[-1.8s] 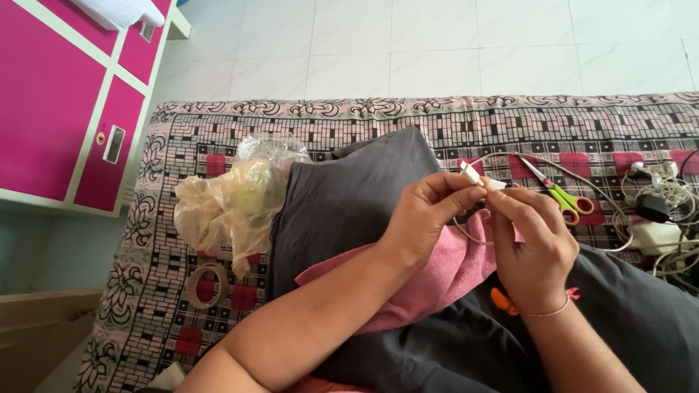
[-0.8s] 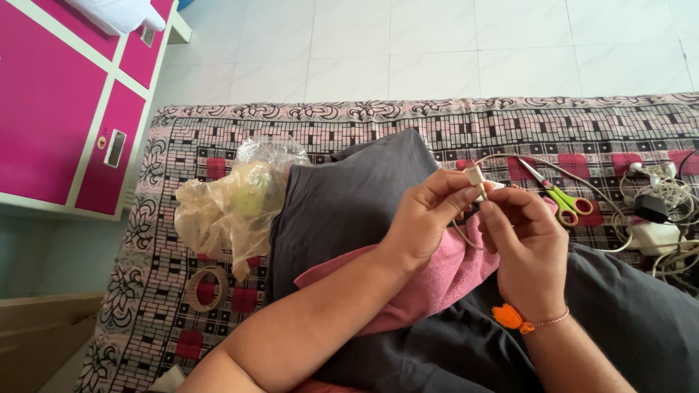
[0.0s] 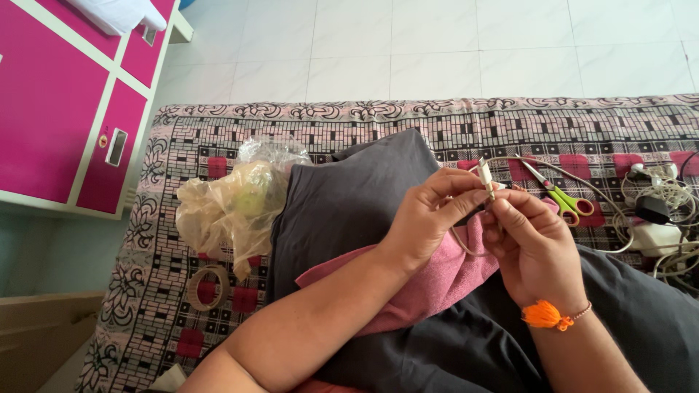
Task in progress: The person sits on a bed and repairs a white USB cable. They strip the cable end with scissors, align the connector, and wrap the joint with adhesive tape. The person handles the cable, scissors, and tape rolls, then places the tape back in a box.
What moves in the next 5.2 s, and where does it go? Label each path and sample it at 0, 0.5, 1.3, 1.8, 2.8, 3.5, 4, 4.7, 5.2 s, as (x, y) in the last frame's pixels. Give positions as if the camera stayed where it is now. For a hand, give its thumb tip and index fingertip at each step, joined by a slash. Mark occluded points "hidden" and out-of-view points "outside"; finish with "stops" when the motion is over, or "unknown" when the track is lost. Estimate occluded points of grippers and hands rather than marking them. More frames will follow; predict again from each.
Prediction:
white USB cable: (489, 189) (488, 188) (477, 161) (544, 114) (478, 200) (465, 200) (468, 202) (469, 213) (477, 215)
left hand: (478, 196)/(488, 188) (480, 200)/(484, 192) (434, 145)/(440, 137) (372, 115)/(383, 118) (472, 204)/(482, 183) (452, 186)/(470, 187) (458, 193)/(474, 199) (459, 195)/(469, 191) (465, 194)/(470, 213)
right hand: (506, 206)/(497, 196) (490, 208)/(502, 193) (515, 198)/(512, 185) (658, 180)/(666, 165) (481, 214)/(476, 205) (472, 218)/(477, 200) (477, 219)/(482, 207) (482, 226)/(474, 222) (493, 222)/(481, 227)

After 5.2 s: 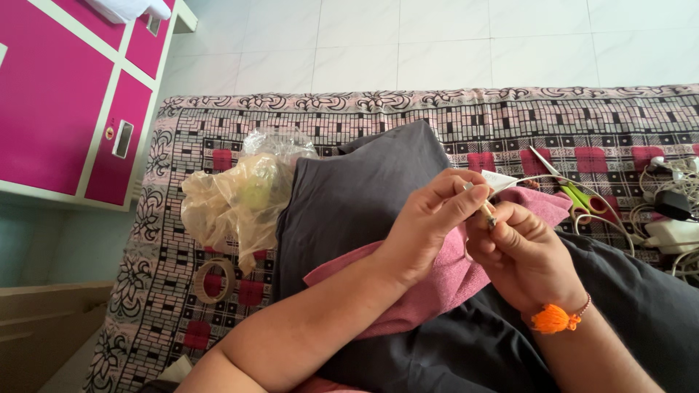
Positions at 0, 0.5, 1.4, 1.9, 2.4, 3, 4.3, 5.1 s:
white USB cable: (487, 214) (482, 209) (483, 209) (481, 209) (479, 200) (488, 190) (492, 188) (484, 180)
left hand: (474, 192)/(479, 212) (476, 198)/(473, 206) (472, 193)/(471, 206) (473, 196)/(470, 206) (479, 188)/(470, 190) (478, 187)/(478, 178) stops
right hand: (503, 221)/(490, 227) (491, 224)/(489, 217) (510, 209)/(493, 210) (501, 216)/(491, 214) (489, 213)/(486, 202) (504, 202)/(494, 192) (494, 205)/(482, 194) (485, 200)/(490, 194)

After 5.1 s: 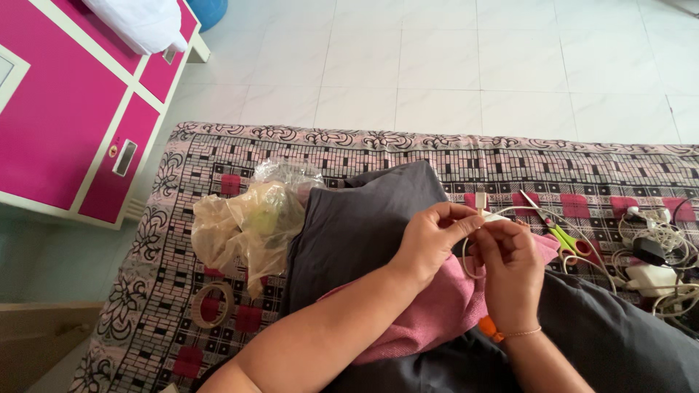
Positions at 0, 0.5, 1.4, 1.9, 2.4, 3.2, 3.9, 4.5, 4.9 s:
left hand: (478, 221)/(478, 217) (472, 218)/(476, 217) (480, 224)/(483, 218) (476, 222)/(481, 218) (478, 223)/(479, 218) (474, 220)/(477, 216) (467, 213)/(476, 213) (477, 220)/(482, 218) (465, 212)/(468, 214)
right hand: (482, 234)/(486, 229) (485, 232)/(483, 225) (497, 234)/(493, 227) (490, 236)/(493, 228) (487, 237)/(491, 230) (494, 237)/(493, 228) (502, 234)/(500, 227) (485, 236)/(484, 227) (545, 198)/(542, 193)

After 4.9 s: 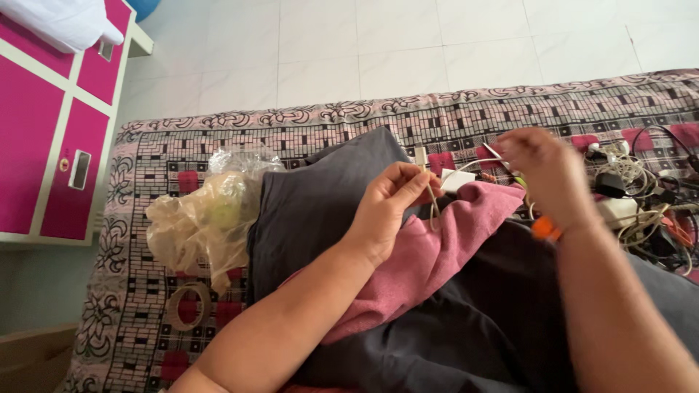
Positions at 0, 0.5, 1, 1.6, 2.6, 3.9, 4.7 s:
white USB cable: (427, 180) (420, 176) (430, 176) (427, 173) (432, 172) (445, 175) (443, 169)
small brown spiral cable protector: (487, 173) (490, 169) (475, 142) (441, 172) (430, 177) (442, 179) (442, 177)
left hand: (422, 177)/(427, 179) (419, 177)/(421, 168) (429, 180)/(425, 162) (421, 171)/(431, 157) (422, 169)/(435, 157) (436, 182)/(437, 167) (433, 179)/(436, 172)
right hand: (505, 151)/(503, 146) (493, 170)/(491, 167) (474, 147)/(483, 143) (441, 180)/(453, 174) (432, 186)/(440, 177) (451, 184)/(447, 173) (454, 183)/(452, 173)

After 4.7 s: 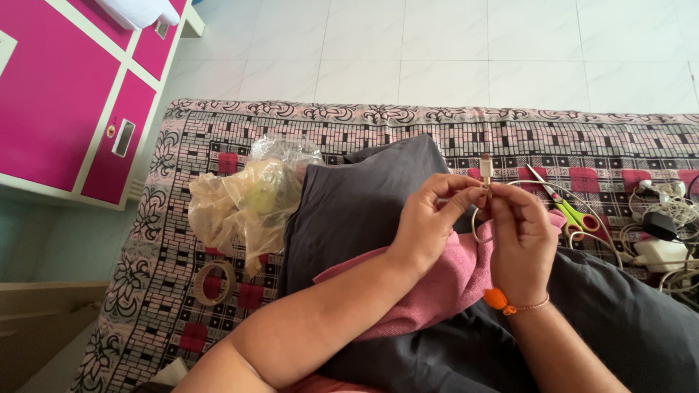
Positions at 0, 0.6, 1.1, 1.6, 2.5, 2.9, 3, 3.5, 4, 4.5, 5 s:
white USB cable: (486, 186) (487, 186) (485, 186) (481, 190) (474, 189) (471, 188) (468, 187) (457, 197) (455, 191) (406, 201) (306, 244)
small brown spiral cable protector: (486, 193) (487, 193) (484, 194) (481, 195) (478, 194) (478, 192) (475, 191) (460, 200) (457, 195) hidden hidden
left hand: (475, 194)/(479, 187) (476, 195)/(482, 189) (472, 192)/(482, 190) (478, 199)/(480, 192) (471, 199)/(476, 194) (470, 192)/(479, 186) (468, 189)/(476, 184) (451, 199)/(462, 189) (448, 194)/(458, 189) (402, 198)/(419, 187) (279, 244)/(282, 226)
right hand: (495, 201)/(495, 190) (494, 203)/(501, 190) (488, 204)/(493, 191) (485, 205)/(489, 194) (481, 212)/(483, 201) (481, 215)/(490, 195) (477, 213)/(486, 192) (472, 204)/(458, 191) (464, 199)/(460, 186) (415, 209)/(414, 182) (328, 255)/(326, 220)

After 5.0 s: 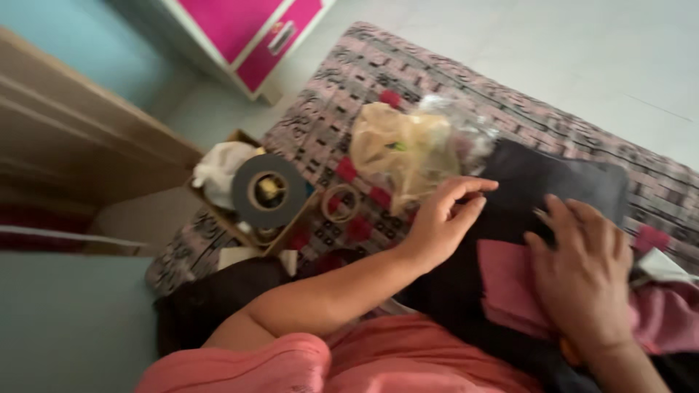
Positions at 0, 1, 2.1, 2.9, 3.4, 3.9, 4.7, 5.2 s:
white USB cable: (543, 217) hidden hidden outside stops
cardboard box of tapes: (257, 196) (264, 184) (275, 155) (582, 301) (590, 309) (629, 329) stops
large black and blue tape roll: (269, 191) (269, 191) (269, 191) (617, 337) (662, 350) outside outside outside
small clear tape roll: hidden hidden hidden (638, 338) (638, 338) (638, 338) (661, 328) (647, 300)
left hand: (481, 202)/(492, 186) (235, 201)/(239, 203) (226, 182)/(226, 168) (472, 244)/(483, 217) (515, 258)/(498, 204) (658, 356)/(651, 344) outside/(689, 318) (663, 379)/(675, 286)
right hand: (531, 236)/(553, 202) (464, 208)/(462, 192) (456, 226)/(449, 206) (689, 368)/outside outside outside outside outside

